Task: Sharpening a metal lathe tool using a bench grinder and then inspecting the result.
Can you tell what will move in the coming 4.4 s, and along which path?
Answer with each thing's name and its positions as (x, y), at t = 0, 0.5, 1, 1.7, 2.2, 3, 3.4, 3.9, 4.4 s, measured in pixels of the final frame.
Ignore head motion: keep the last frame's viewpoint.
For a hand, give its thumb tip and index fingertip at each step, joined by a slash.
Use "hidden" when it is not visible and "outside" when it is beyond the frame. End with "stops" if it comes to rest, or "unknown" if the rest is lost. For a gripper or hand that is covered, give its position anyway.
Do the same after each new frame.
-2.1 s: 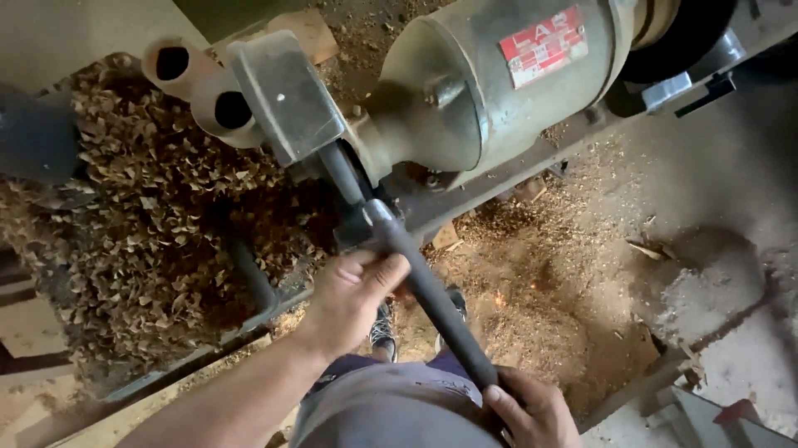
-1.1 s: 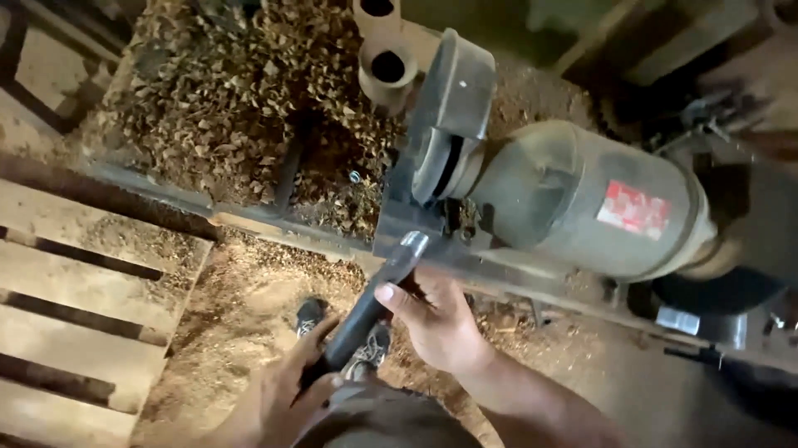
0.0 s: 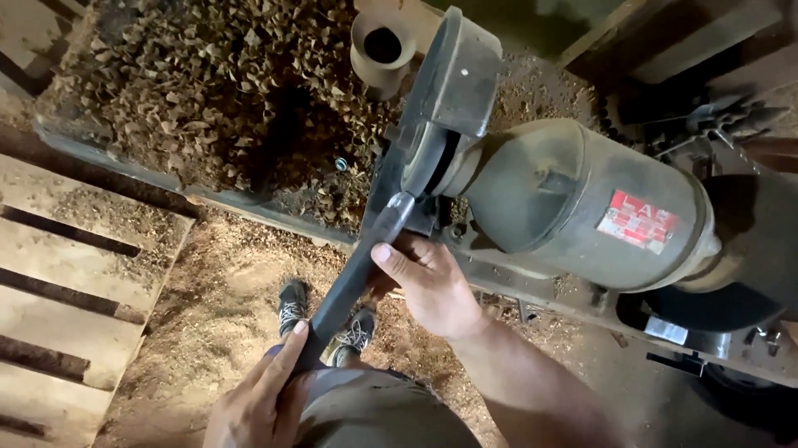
long dark metal lathe tool: (337, 304) (339, 301) (339, 299) (336, 284) (328, 279) (325, 267) (322, 265) (321, 272) (328, 281)
left hand: (308, 382)/(299, 328) (310, 380)/(303, 327) (309, 376)/(302, 325) (292, 361)/(291, 311) (279, 352)/(283, 300) (262, 335)/(274, 283) (260, 330)/(272, 279) (261, 342)/(273, 288) (282, 359)/(285, 303)
right hand: (379, 257)/(363, 257) (380, 253)/(364, 257) (379, 251)/(373, 266) (381, 245)/(366, 258) (378, 240)/(364, 249) (380, 239)/(362, 247) (383, 237)/(363, 252) (378, 242)/(362, 250) (379, 245)/(365, 250)

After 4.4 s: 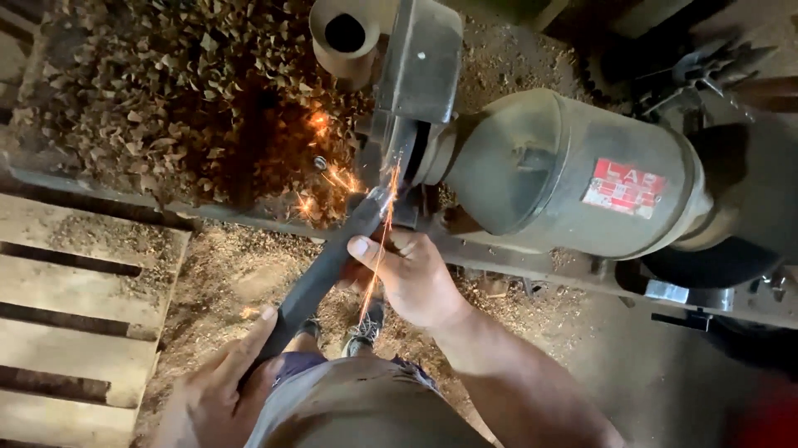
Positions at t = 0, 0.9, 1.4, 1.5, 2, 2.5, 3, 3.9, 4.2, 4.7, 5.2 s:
long dark metal lathe tool: (309, 286) (310, 274) (304, 269) (303, 270) (303, 295) (402, 352) (522, 443) (434, 395) (369, 381) (333, 334) (336, 319)
left hand: (276, 368)/(271, 312) (257, 350)/(259, 296) (244, 344)/(251, 287) (246, 347)/(251, 289) (270, 365)/(263, 313) (333, 378)/(339, 356) (424, 389)/(437, 368) (396, 428)/(385, 388) (351, 430)/(350, 383) (328, 395)/(315, 340) (332, 385)/(317, 328)
right hand: (352, 246)/(341, 251) (361, 243)/(342, 247) (362, 240)/(344, 245) (361, 241)/(342, 237) (349, 244)/(336, 252) (425, 371)/(444, 381) outside (482, 440)/(480, 419) (409, 368)/(396, 355) (356, 288)/(351, 291) (361, 274)/(350, 281)

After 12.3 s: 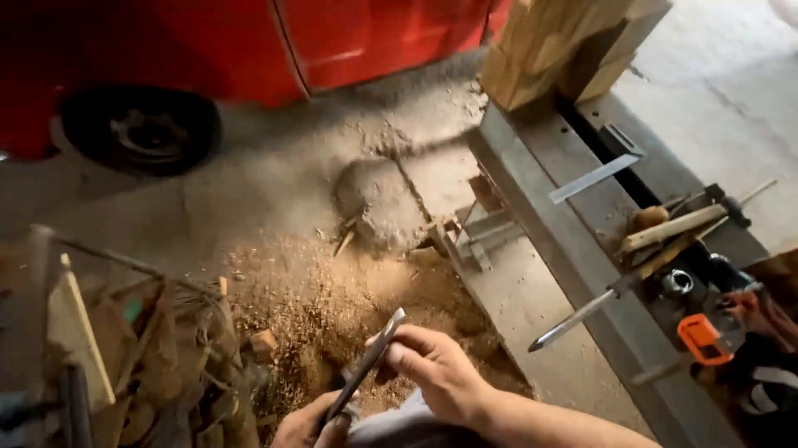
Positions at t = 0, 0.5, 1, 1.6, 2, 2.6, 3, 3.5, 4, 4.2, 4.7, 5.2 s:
long dark metal lathe tool: (359, 373) (271, 274) (277, 169) (331, 79) (340, 59) (369, 60) (383, 59) (398, 55) (388, 54) (380, 52) (395, 59) (396, 60)
left hand: (344, 414)/(356, 395) (262, 313)/(269, 290) (269, 194)/(258, 181) (320, 109)/(310, 86) (320, 87)/(320, 63) (346, 94)/(351, 78) (367, 79)/(366, 56) (377, 79)/(380, 55) (363, 64)/(373, 47) (358, 47)/(376, 33) (371, 72)/(380, 48) (373, 79)/(381, 55)
right hand: (386, 352)/(367, 347) (305, 239)/(291, 234) (316, 144)/(311, 153) (364, 51)/(355, 59) (379, 36)/(364, 45) (409, 26)/(397, 39) (416, 40)/(405, 57) (438, 34)/(429, 45) (442, 51)/(439, 51) (438, 71)/(437, 68) (447, 71)/(450, 57) (451, 62)/(454, 54)

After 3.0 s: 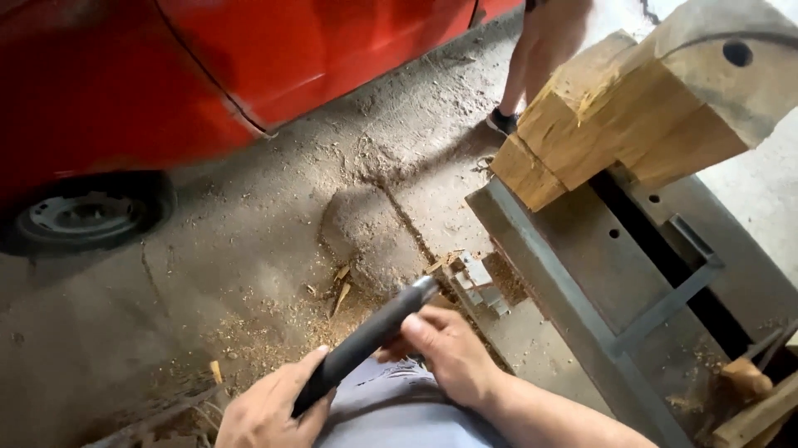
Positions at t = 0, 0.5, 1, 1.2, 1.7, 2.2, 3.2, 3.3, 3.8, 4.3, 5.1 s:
long dark metal lathe tool: (349, 352) (373, 341) (356, 342) (343, 338) (369, 348) (371, 352) (369, 355) (365, 354) (365, 350) (370, 352) (371, 347)
left hand: (327, 385)/(320, 347) (344, 381)/(342, 339) (316, 368)/(329, 334) (303, 356)/(328, 322) (332, 372)/(341, 332) (338, 381)/(344, 338) (343, 375)/(344, 378) (344, 371)/(348, 381) (345, 365)/(338, 395) (347, 369)/(342, 411) (351, 366)/(353, 416)
right hand: (402, 321)/(386, 332) (438, 299)/(424, 302) (448, 311)/(441, 298) (444, 336)/(439, 309) (460, 355)/(461, 308) (466, 349)/(468, 315) (461, 332)/(465, 313) (461, 332)/(462, 312) (459, 337)/(459, 323) (456, 333)/(452, 305) (433, 331)/(442, 288)

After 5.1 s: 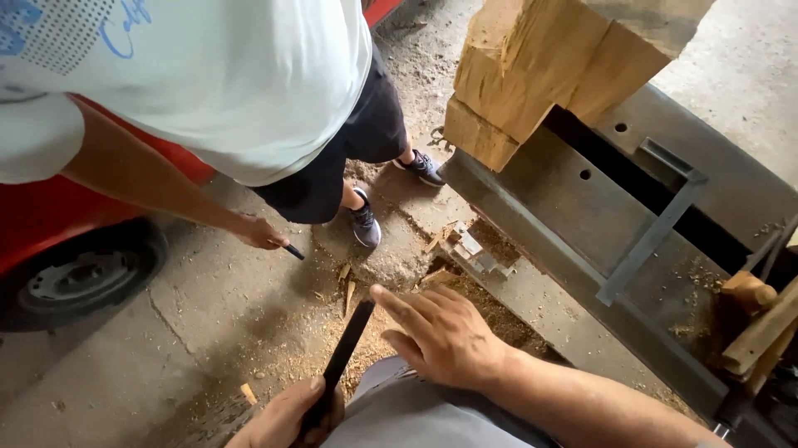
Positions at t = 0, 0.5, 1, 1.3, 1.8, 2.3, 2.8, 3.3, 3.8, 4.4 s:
long dark metal lathe tool: (342, 355) (342, 352) (363, 353) (375, 352) (390, 361) (401, 339) (401, 352) (379, 371) (382, 375) (369, 419)
left hand: (322, 380)/(337, 427) (325, 372)/(339, 431) (339, 374)/(323, 425) (352, 383)/(333, 407) (372, 385)/(365, 406) (348, 387)/(346, 403) (331, 383)/(353, 395) (310, 415)/(337, 427) (329, 417)/(342, 435) outside/(341, 400)
right hand: (382, 331)/(376, 288) (412, 300)/(392, 276) (418, 299)/(394, 290) (433, 310)/(399, 303) (411, 353)/(393, 351) (469, 295)/(460, 305) (486, 300)/(471, 305) (461, 313)/(446, 302) (494, 307)/(451, 317) (495, 293)/(489, 306)

